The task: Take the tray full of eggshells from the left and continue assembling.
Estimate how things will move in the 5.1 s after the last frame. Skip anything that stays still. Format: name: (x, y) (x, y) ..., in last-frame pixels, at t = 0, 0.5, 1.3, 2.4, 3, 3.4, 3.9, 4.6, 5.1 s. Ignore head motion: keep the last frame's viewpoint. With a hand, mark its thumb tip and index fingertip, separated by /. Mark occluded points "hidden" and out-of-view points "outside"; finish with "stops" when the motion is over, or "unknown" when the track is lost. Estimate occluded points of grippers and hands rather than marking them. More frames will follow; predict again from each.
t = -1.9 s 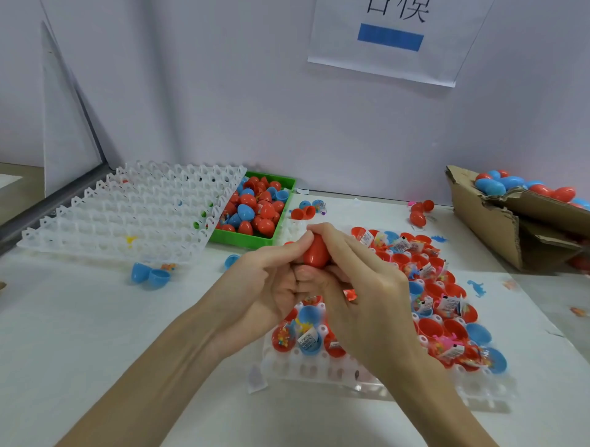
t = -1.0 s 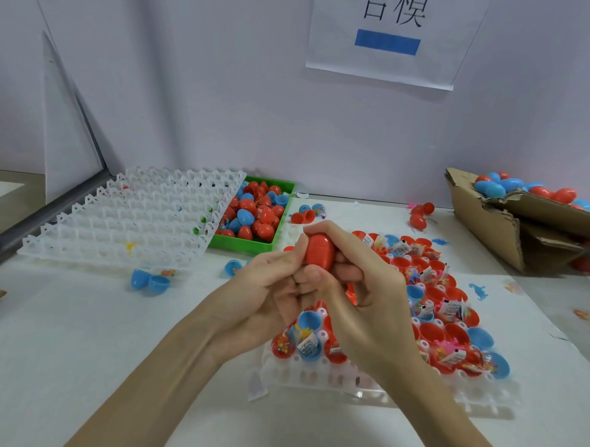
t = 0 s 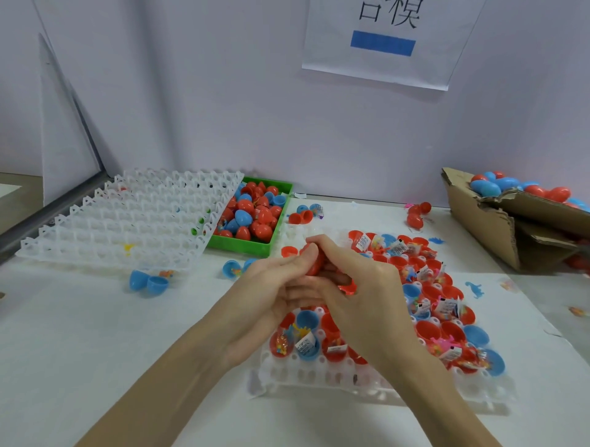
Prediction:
red plastic toy egg: (314, 260) (336, 232) hidden hidden hidden hidden hidden hidden hidden
red plastic toy egg: (359, 240) (360, 240) (360, 240) (315, 264) (321, 256) (315, 252) (314, 253) (323, 254) (312, 250)
left hand: (316, 243)/(339, 263) (272, 216)/(305, 242) (252, 210)/(282, 242) (327, 274)/(329, 247) (320, 256)/(315, 263) (314, 258)/(310, 251) (310, 259)/(308, 250) (319, 262)/(319, 254) (309, 252)/(303, 241)
right hand: (306, 274)/(304, 247) (326, 245)/(340, 203) (363, 225)/(357, 224) (318, 251)/(320, 258) (331, 249)/(324, 247) (322, 252)/(315, 238) (323, 246)/(319, 238) (337, 242)/(323, 232) (317, 251)/(314, 230)

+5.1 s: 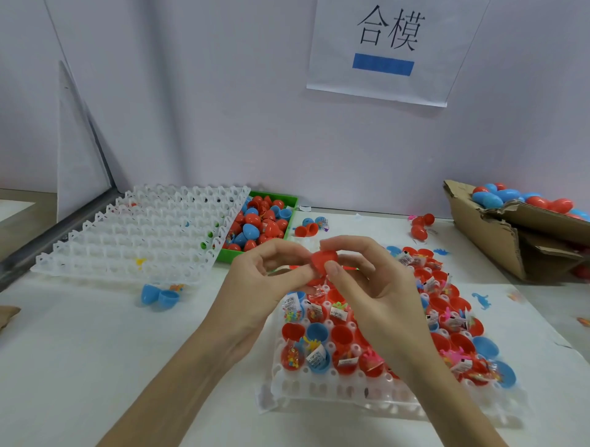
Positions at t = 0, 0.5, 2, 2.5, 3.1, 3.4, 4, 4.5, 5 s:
red plastic toy egg: (323, 264) (329, 253) (335, 261) (331, 258) (337, 270) (334, 274) (331, 274) (332, 266) (334, 267)
left hand: (320, 265)/(313, 254) (320, 257)/(324, 243) (330, 261)/(324, 257) (336, 263)/(326, 257) (327, 260)/(329, 272) (329, 258)/(330, 279) (325, 259)/(331, 277) (337, 258)/(335, 269) (336, 261)/(344, 271)
right hand: (327, 265)/(324, 244) (338, 255)/(338, 238) (316, 275)/(329, 243) (326, 275)/(331, 237) (322, 280)/(323, 250) (319, 282)/(320, 243) (320, 281)/(317, 248) (319, 279)/(327, 246) (329, 280)/(328, 247)

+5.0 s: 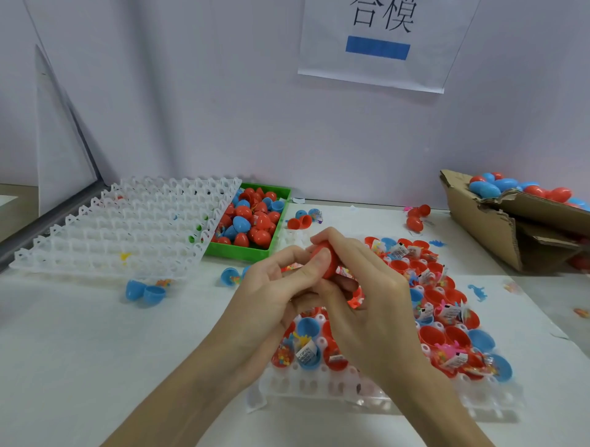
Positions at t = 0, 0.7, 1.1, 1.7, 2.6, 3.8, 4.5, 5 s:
red plastic toy egg: (324, 260) (321, 255) (317, 257) (318, 258) (316, 245) (320, 244) (316, 250) (322, 250)
left hand: (325, 253)/(334, 264) (312, 235)/(337, 251) (316, 244)/(317, 256) (316, 244)/(327, 260) (311, 258)/(306, 229) (312, 257)/(310, 221) (320, 265)/(315, 229) (316, 265)/(322, 230)
right hand: (319, 273)/(318, 239) (311, 269)/(320, 230) (305, 274)/(308, 232) (308, 268)/(313, 230) (325, 261)/(325, 236) (336, 248)/(313, 232) (328, 255)/(313, 243) (338, 246)/(301, 245)

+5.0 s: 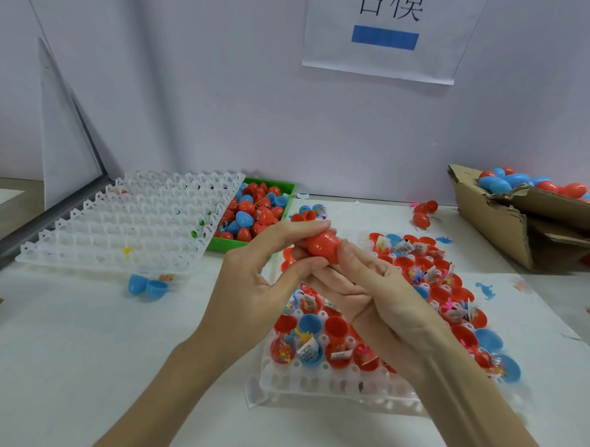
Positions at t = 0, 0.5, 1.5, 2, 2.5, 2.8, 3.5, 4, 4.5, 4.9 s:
red plastic toy egg: (324, 245) (326, 247) (329, 251) (328, 254) (316, 256) (373, 210) hidden hidden hidden hidden
red plastic toy egg: (379, 241) (379, 241) (379, 241) (379, 241) (379, 241) (380, 241) (381, 241) (382, 241) (346, 242) (328, 261)
left hand: (318, 260)/(324, 224) (320, 262)/(325, 224) (325, 260)/(321, 234) (318, 254)/(324, 237) (299, 232)/(318, 238) (288, 236)/(300, 248) (293, 241)/(299, 259) (296, 242)/(300, 259) (334, 288)/(326, 247) (323, 272)/(316, 263)
right hand: (340, 242)/(303, 240) (338, 246)/(310, 242) (317, 275)/(324, 241) (314, 279)/(322, 241) (303, 275)/(316, 240) (378, 201)/(365, 201) (369, 228)/(358, 228) (381, 232)/(376, 229) (348, 229)/(351, 236) (342, 245)/(338, 246)

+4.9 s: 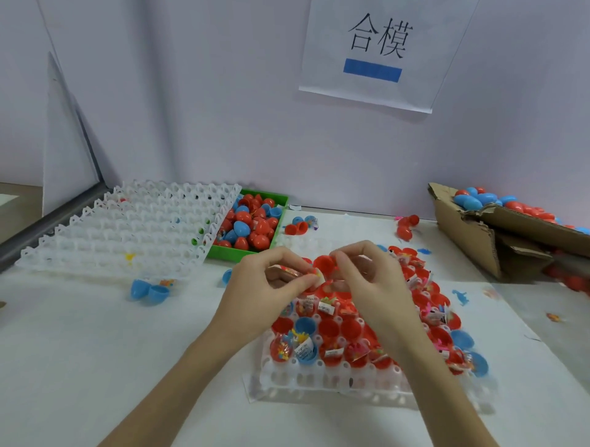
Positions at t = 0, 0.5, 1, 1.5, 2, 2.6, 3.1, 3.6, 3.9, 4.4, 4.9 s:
red plastic toy egg: (323, 268) (318, 264) (323, 261) (318, 256) (318, 254) (310, 251) (322, 266) (324, 266) (327, 267) (330, 258) (326, 264)
left hand: (318, 278)/(312, 270) (306, 264)/(308, 262) (310, 262)/(311, 247) (325, 265)/(309, 238) (327, 264)/(306, 238) (314, 249)/(299, 238) (320, 262)/(314, 254) (313, 262)/(321, 258) (316, 261)/(324, 258) (318, 252)/(332, 253) (319, 255)/(331, 262)
right hand: (335, 254)/(331, 255) (330, 263)/(322, 249) (331, 262)/(325, 244) (328, 259)/(324, 242) (327, 258)/(324, 240) (301, 278)/(315, 237) (308, 283)/(326, 243) (314, 280)/(323, 246) (320, 277)/(322, 246) (315, 271)/(334, 239) (318, 275)/(331, 241)

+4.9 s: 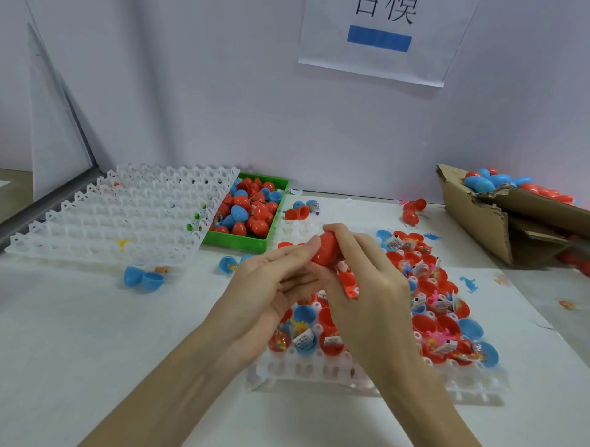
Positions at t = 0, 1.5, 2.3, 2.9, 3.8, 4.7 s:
open red plastic eggshell: (285, 246) (285, 246) (285, 246) (289, 255) (259, 237) hidden
left hand: (318, 239)/(332, 247) (321, 242)/(347, 265) (246, 227)/(256, 226) (285, 243)/(294, 234) (242, 227)/(252, 224) (306, 239)/(304, 237)
right hand: (317, 261)/(332, 225) (327, 257)/(336, 219) (375, 243)/(364, 230) (371, 247)/(357, 238) (360, 251)/(345, 245) (363, 251)/(347, 244)

